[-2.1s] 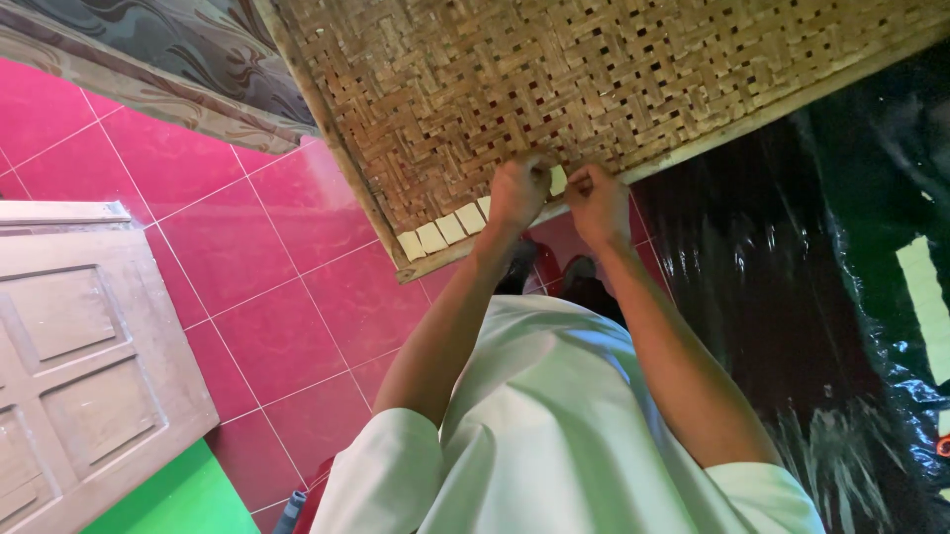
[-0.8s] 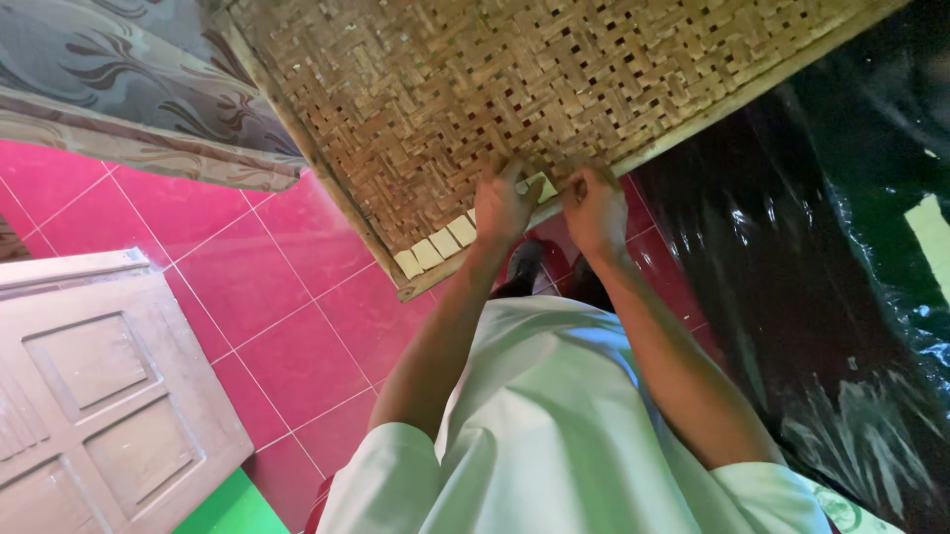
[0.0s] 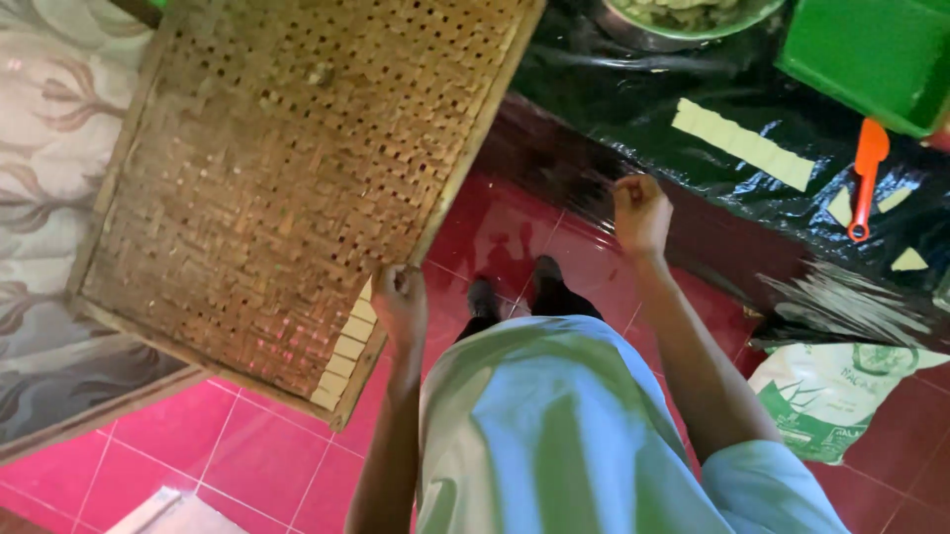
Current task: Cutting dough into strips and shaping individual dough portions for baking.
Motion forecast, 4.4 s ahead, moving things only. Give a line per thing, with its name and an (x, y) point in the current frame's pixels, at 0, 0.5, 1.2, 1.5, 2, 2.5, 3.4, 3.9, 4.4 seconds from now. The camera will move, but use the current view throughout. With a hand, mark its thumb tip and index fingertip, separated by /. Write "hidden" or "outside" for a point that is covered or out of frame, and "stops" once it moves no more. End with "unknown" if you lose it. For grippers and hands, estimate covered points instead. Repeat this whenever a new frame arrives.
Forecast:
pale dough square: (708, 126) (708, 126) (702, 132) (707, 133) (659, 167) (603, 208) hidden hidden hidden
pale dough square: (689, 117) (689, 117) (689, 117) (689, 117) (689, 117) (688, 123) (538, 188) (426, 253) (376, 258)
left hand: (417, 267)/(410, 273) (515, 279)/(516, 278) (567, 240)/(568, 237) (588, 228)/(591, 225) (655, 177)/(648, 165) (613, 211)/(603, 204) (506, 198)/(536, 203) (416, 253)/(420, 246) (363, 262)/(364, 258)
right hand: (623, 189)/(621, 185) (704, 132)/(713, 100) (714, 125)/(718, 119) (718, 129)/(719, 115) (687, 160)/(673, 145) (699, 127)/(703, 110) (559, 189)/(554, 181) (441, 266)/(430, 249) (383, 256)/(384, 251)

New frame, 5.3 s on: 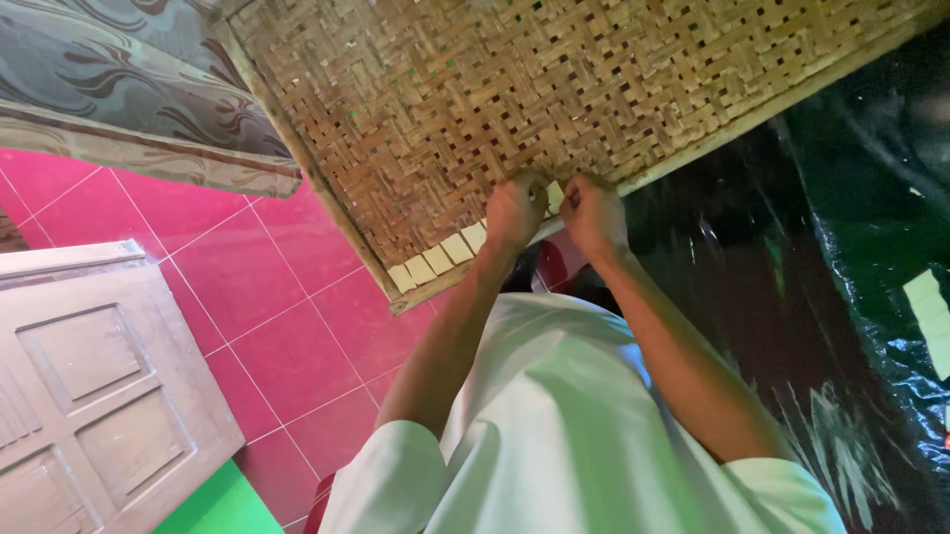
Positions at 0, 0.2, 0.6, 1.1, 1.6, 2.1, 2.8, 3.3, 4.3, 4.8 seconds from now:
pale dough square: hidden hidden hidden (575, 178) (576, 177) (576, 194) stops
pale dough square: (931, 310) (931, 310) (931, 310) (931, 310) (931, 310) (931, 310) (931, 310) (931, 310) (901, 338) (886, 350)
left hand: (542, 193)/(544, 182) (543, 194)/(543, 184) (540, 184)/(539, 180) (566, 181)/(571, 163) (566, 176)/(565, 170) (566, 187)/(563, 185) (568, 191)/(566, 183) (583, 222)/(586, 202) (732, 348)/(734, 342) (780, 360)/(784, 354)
right hand: (564, 201)/(569, 196) (566, 202)/(573, 199) (567, 198)/(575, 200) (590, 175)/(589, 172) (595, 187)/(594, 186) (590, 200)/(596, 198) (591, 207)/(596, 206) (661, 241)/(654, 234) (934, 356)/(949, 345) (934, 363)/(932, 360)

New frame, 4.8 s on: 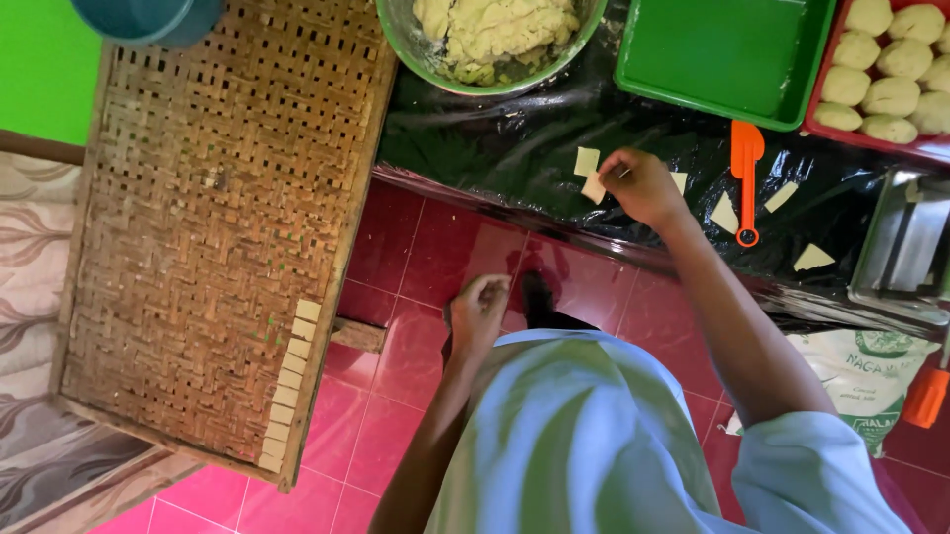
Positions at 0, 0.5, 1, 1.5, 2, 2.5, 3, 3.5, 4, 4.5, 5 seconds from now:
pale dough square: (595, 187) (548, 229) (517, 254) (497, 275) (402, 273) (284, 329) hidden hidden hidden (288, 269) (294, 263)
pale dough square: (586, 160) (586, 160) (584, 160) (584, 159) (465, 233) (333, 277) (308, 287) (313, 286) (313, 286) (325, 287) (325, 287)
left hand: (503, 287)/(505, 279) (540, 229)/(538, 220) (520, 252)/(514, 241) (496, 253)/(507, 254) (442, 239)/(434, 225) (315, 288)/(311, 285) (284, 300)/(285, 294) (282, 298)/(286, 295) (270, 292)/(273, 291) (295, 271)/(293, 256) (300, 263)/(306, 258)
right hand: (603, 179)/(603, 176) (568, 220)/(558, 214) (596, 163)/(593, 143) (596, 152)/(590, 147) (460, 229)/(453, 228) (335, 280)/(336, 276) (303, 289)/(305, 285) (308, 287)/(310, 281) (301, 275)/(306, 270) (304, 259)/(305, 257) (313, 262)/(314, 257)

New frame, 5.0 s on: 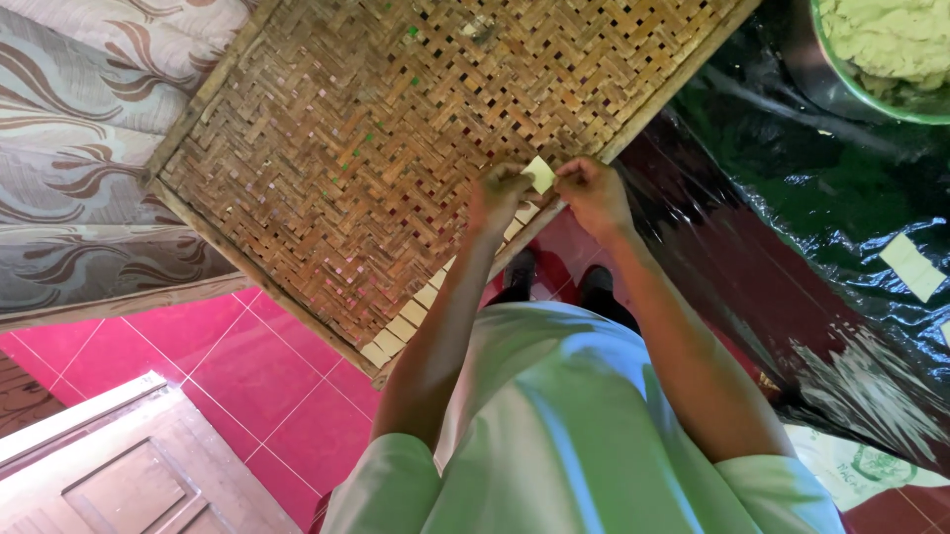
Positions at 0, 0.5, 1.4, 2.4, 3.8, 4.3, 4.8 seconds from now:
pale dough square: (539, 174) (541, 190) stops
pale dough square: (898, 251) (898, 251) (898, 251) (898, 251) (770, 297) (736, 313) (739, 276)
pale dough square: (911, 267) (911, 267) (911, 267) (911, 267) (911, 267) (910, 289) (900, 279)
left hand: (530, 175)/(530, 171) (530, 190)/(524, 189) (530, 194)/(522, 189) (719, 279)/(712, 269) (861, 318)/(856, 309) (826, 313)/(822, 310) (886, 284)/(872, 278)
right hand: (556, 184)/(557, 178) (558, 191)/(560, 191) (561, 192)/(567, 188) (908, 277)/(913, 271) outside outside outside/(948, 274)

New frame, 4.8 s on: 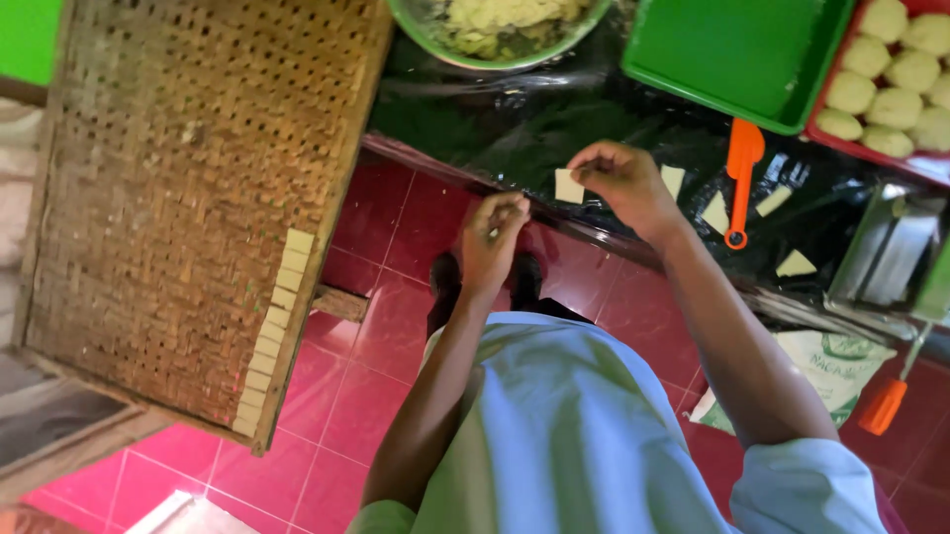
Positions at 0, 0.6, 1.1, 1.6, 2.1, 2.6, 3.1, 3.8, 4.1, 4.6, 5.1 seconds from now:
pale dough square: (494, 231) (378, 242) (295, 250) hidden hidden hidden (320, 195) (318, 201) stops
pale dough square: (568, 185) (367, 221) (238, 243) (211, 240) (181, 244) (155, 246) stops
left hand: (523, 206)/(521, 203) (372, 217)/(371, 217) (273, 241)/(271, 235) (257, 232)/(260, 227) (258, 233)/(258, 230) (247, 224)/(251, 219) (286, 199)/(281, 185) (277, 204)/(273, 189) (272, 203)/(268, 196) (281, 209)/(272, 203) (313, 207)/(298, 202)
right hand: (576, 176)/(573, 171) (403, 220)/(402, 216) (284, 226)/(287, 225) (290, 221)/(292, 217) (289, 221)/(292, 214) (293, 206)/(296, 204) (289, 195)/(289, 195) (297, 201)/(296, 194) (291, 200)/(295, 194) (302, 204)/(308, 195) (414, 198)/(412, 194)

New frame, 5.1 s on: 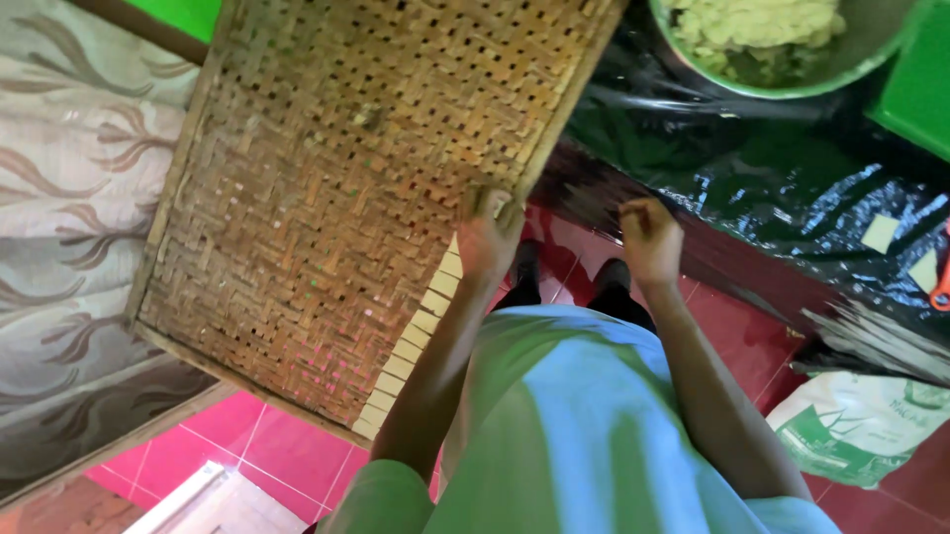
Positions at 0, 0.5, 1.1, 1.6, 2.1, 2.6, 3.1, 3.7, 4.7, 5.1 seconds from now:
pale dough square: (880, 233) (880, 233) (881, 219) (871, 228) (715, 223) (553, 183) (502, 179) (502, 181) (518, 190) (518, 190)
left hand: (525, 207)/(509, 199) (689, 274)/(680, 271) (750, 275)/(747, 274) (806, 257)/(802, 248) (726, 210)/(721, 205) (541, 185)/(539, 175) (480, 182)/(481, 170) (484, 185)/(480, 172) (527, 186)/(518, 169) (641, 254)/(642, 251)
right hand: (625, 215)/(622, 210) (882, 252)/(882, 247) (919, 223)/(935, 213) (934, 223)/(924, 222) (766, 223)/(756, 211) (581, 193)/(577, 188) (516, 177)/(517, 170) (511, 180)/(513, 172) (591, 194)/(589, 190) (742, 238)/(737, 233)

